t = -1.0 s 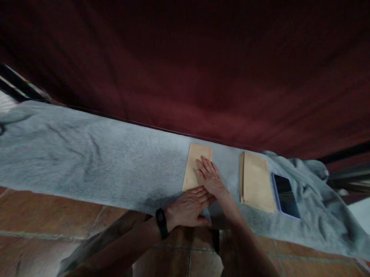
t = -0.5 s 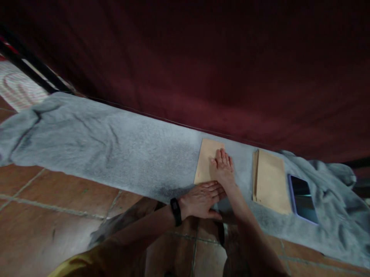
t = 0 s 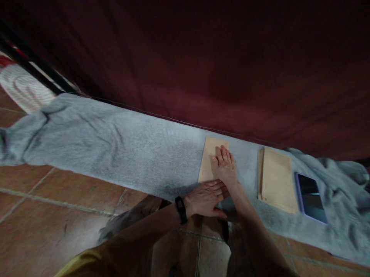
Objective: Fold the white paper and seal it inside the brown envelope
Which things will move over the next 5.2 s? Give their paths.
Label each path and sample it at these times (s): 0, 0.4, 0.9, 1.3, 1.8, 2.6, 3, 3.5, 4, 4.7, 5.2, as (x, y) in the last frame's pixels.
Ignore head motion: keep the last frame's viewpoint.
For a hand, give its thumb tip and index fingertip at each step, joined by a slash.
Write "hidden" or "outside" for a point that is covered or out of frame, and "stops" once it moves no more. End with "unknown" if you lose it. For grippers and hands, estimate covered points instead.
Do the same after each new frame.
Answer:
left hand: (228, 218)/(233, 193) (228, 218)/(234, 193) (216, 181)/(221, 170) (211, 175)/(215, 162) (213, 175)/(214, 162) (214, 166)/(214, 154) (216, 167)/(218, 155) (214, 164)/(213, 152) (214, 164)/(212, 152) (212, 164)/(208, 152) (217, 173)/(216, 160)
right hand: (214, 158)/(218, 149) (217, 158)/(222, 148) (221, 158)/(225, 149) (213, 167)/(213, 156) (217, 171)/(221, 159) (223, 168)/(221, 159) (218, 166)/(216, 157) (218, 166)/(219, 157) (219, 167)/(220, 158) (224, 168)/(227, 158) (222, 170)/(220, 159)

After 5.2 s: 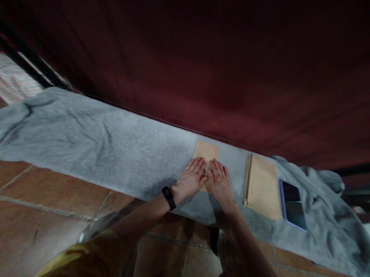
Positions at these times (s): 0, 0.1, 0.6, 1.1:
right hand: (211, 175)/(210, 164) (211, 175)/(209, 164) (214, 171)/(217, 161) (207, 174)/(208, 163)

